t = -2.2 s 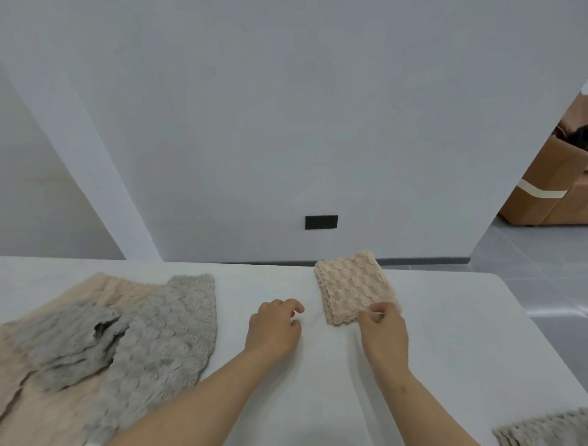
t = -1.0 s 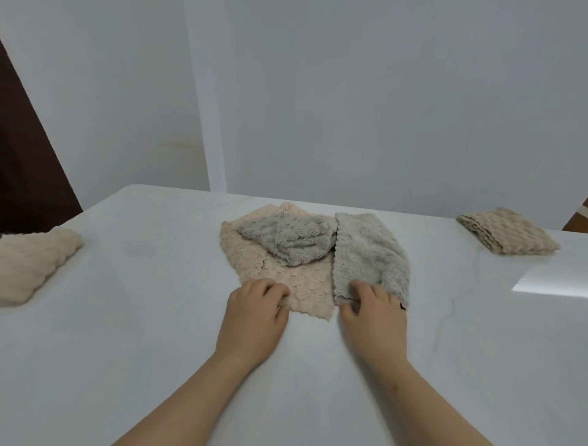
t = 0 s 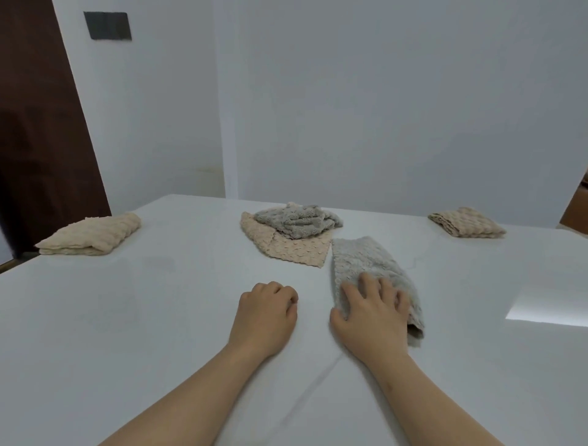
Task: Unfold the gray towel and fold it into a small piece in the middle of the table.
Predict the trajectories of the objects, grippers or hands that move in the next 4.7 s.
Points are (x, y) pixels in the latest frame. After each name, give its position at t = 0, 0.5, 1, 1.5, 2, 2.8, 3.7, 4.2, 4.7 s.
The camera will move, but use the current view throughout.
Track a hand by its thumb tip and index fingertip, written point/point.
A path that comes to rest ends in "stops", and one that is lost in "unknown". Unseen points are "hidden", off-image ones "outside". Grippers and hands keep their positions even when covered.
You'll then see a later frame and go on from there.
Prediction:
gray textured towel: (375, 283) (371, 275) (349, 273) (307, 285) (304, 293) (300, 299) (311, 341) (313, 344) (309, 330)
beige textured towel: (288, 242) (290, 244) (277, 244) stops
left hand: (293, 293)/(297, 289) (297, 256)/(295, 253) (263, 259)/(264, 252) (289, 284)/(294, 284) (273, 286)/(280, 284) (271, 282)/(278, 275) (271, 285)/(274, 293) (254, 272)/(241, 268) (242, 252)/(240, 256)
right hand: (339, 310)/(343, 301) (343, 279)/(339, 272) (326, 280)/(321, 281) (295, 281)/(288, 272) (317, 277)/(310, 278) (316, 295)/(307, 285) (318, 297)/(318, 298) (345, 287)/(350, 264) (357, 276)/(346, 262)

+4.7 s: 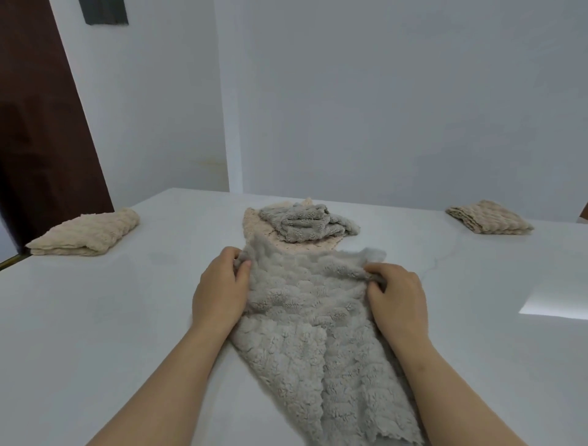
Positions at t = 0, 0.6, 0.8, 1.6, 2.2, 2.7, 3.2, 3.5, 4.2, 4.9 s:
gray textured towel: (322, 338) (318, 319) (320, 320) (319, 318) (309, 301) (311, 298) (316, 326) (317, 322) (319, 337) (318, 327)
left hand: (247, 255)/(245, 259) (241, 249)/(239, 252) (245, 255)/(232, 237) (295, 322)/(298, 293) (247, 282)/(238, 289) (239, 280)/(236, 292) (236, 287)/(224, 307) (242, 286)/(234, 300) (235, 282)/(229, 289) (238, 279)/(235, 278)
right hand: (376, 281)/(363, 265) (369, 269)/(362, 259) (369, 267)/(364, 256) (351, 318)/(343, 309) (346, 358)/(352, 332) (382, 298)/(384, 303) (388, 308)/(393, 321) (388, 301)/(391, 312) (409, 311)/(419, 319) (401, 291)/(401, 291)

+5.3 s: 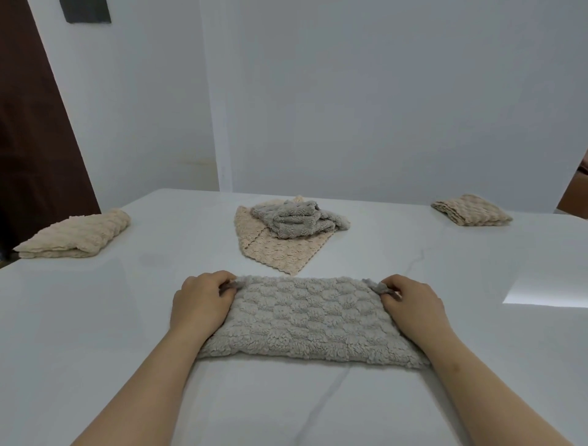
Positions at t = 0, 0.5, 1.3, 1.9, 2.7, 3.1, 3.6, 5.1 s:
gray textured towel: (311, 320) (305, 320) (309, 295) (317, 298) (312, 315) (309, 311) (314, 309) (269, 316)
left hand: (231, 282)/(235, 275) (226, 285)/(235, 274) (211, 239)/(211, 241) (213, 237)/(208, 235) (236, 292)/(229, 266) (326, 322)/(328, 289) (337, 311)/(329, 280) (237, 290)/(235, 284)
right hand: (387, 287)/(377, 282) (390, 291)/(375, 285) (410, 245)/(413, 245) (420, 234)/(425, 239) (382, 302)/(378, 267) (383, 300)/(396, 279) (383, 282)/(391, 286) (288, 306)/(281, 305)

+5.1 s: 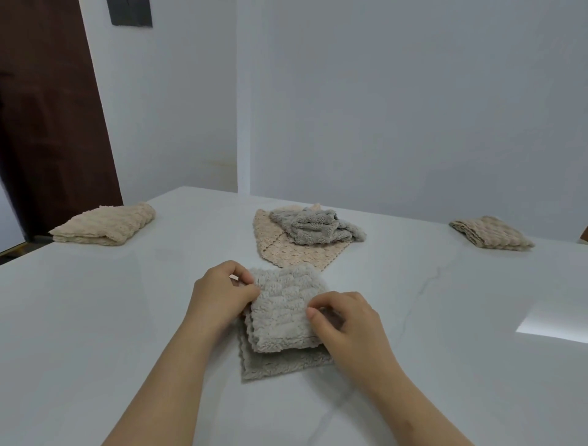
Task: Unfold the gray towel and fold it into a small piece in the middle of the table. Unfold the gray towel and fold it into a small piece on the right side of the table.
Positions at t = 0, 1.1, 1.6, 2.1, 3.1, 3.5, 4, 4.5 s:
gray textured towel: (287, 318) (289, 319) (290, 314) (341, 218) (367, 199) (371, 218) stops
gray textured towel: (314, 225) (314, 225) (314, 225) (314, 225) (323, 225) (312, 234) (297, 233) (277, 234)
left hand: (256, 290)/(255, 284) (291, 314)/(262, 272) (276, 310)/(249, 268) (322, 206)/(316, 189) (338, 206)/(329, 204) (324, 226)/(315, 215) (300, 221)/(292, 220) (268, 211)/(257, 214)
right hand: (309, 311)/(299, 309) (312, 311)/(312, 297) (316, 325)/(331, 319) (363, 212)/(370, 214) (384, 190)/(384, 192) (390, 222)/(398, 224) (361, 240)/(357, 238) (327, 254)/(324, 252)

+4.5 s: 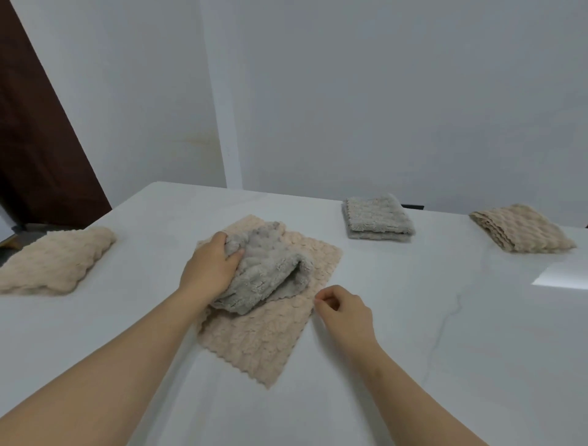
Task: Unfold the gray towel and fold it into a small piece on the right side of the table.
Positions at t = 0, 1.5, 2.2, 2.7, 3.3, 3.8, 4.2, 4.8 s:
gray textured towel: (257, 269) (322, 413) (333, 412) outside (315, 427) outside outside outside
beige textured towel: (265, 308) (265, 308) (228, 321) outside stops
left hand: (242, 242)/(231, 243) (264, 360)/(256, 308) (192, 338)/(195, 309) (245, 370)/(253, 344) (240, 379)/(246, 375) (290, 410)/(281, 364) (283, 400)/(283, 407) (249, 365)/(260, 323)
right hand: (319, 298)/(314, 301) (355, 386)/(359, 353) (352, 370)/(347, 360) (297, 408)/(296, 420) (316, 403)/(313, 372) (320, 406)/(317, 370) (345, 390)/(348, 384) (353, 357)/(353, 326)

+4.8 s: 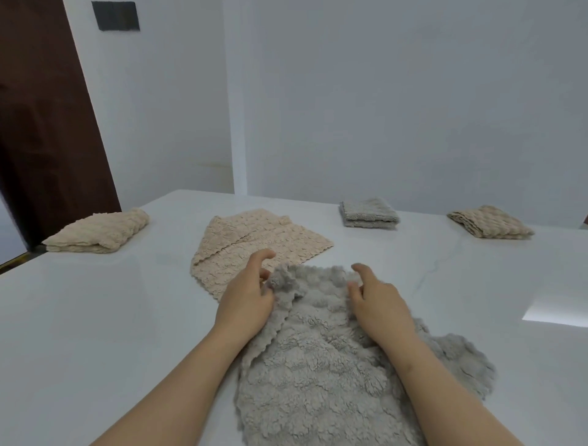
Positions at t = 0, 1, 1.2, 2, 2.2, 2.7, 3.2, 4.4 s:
gray textured towel: (335, 360) (323, 335) (319, 336) (323, 333) (324, 337) (323, 334) (315, 306) (314, 307)
left hand: (268, 282)/(277, 249) (245, 250)/(239, 240) (240, 258)/(236, 242) (283, 308)/(283, 301) (298, 340)/(301, 339) (318, 413)/(314, 360) (244, 366)/(261, 323) (240, 302)/(229, 326)
right hand: (348, 278)/(348, 263) (330, 273)/(341, 239) (334, 276)/(339, 254) (357, 302)/(355, 306) (354, 331)/(358, 331) (345, 422)/(334, 344) (396, 334)/(376, 310) (405, 315)/(401, 295)

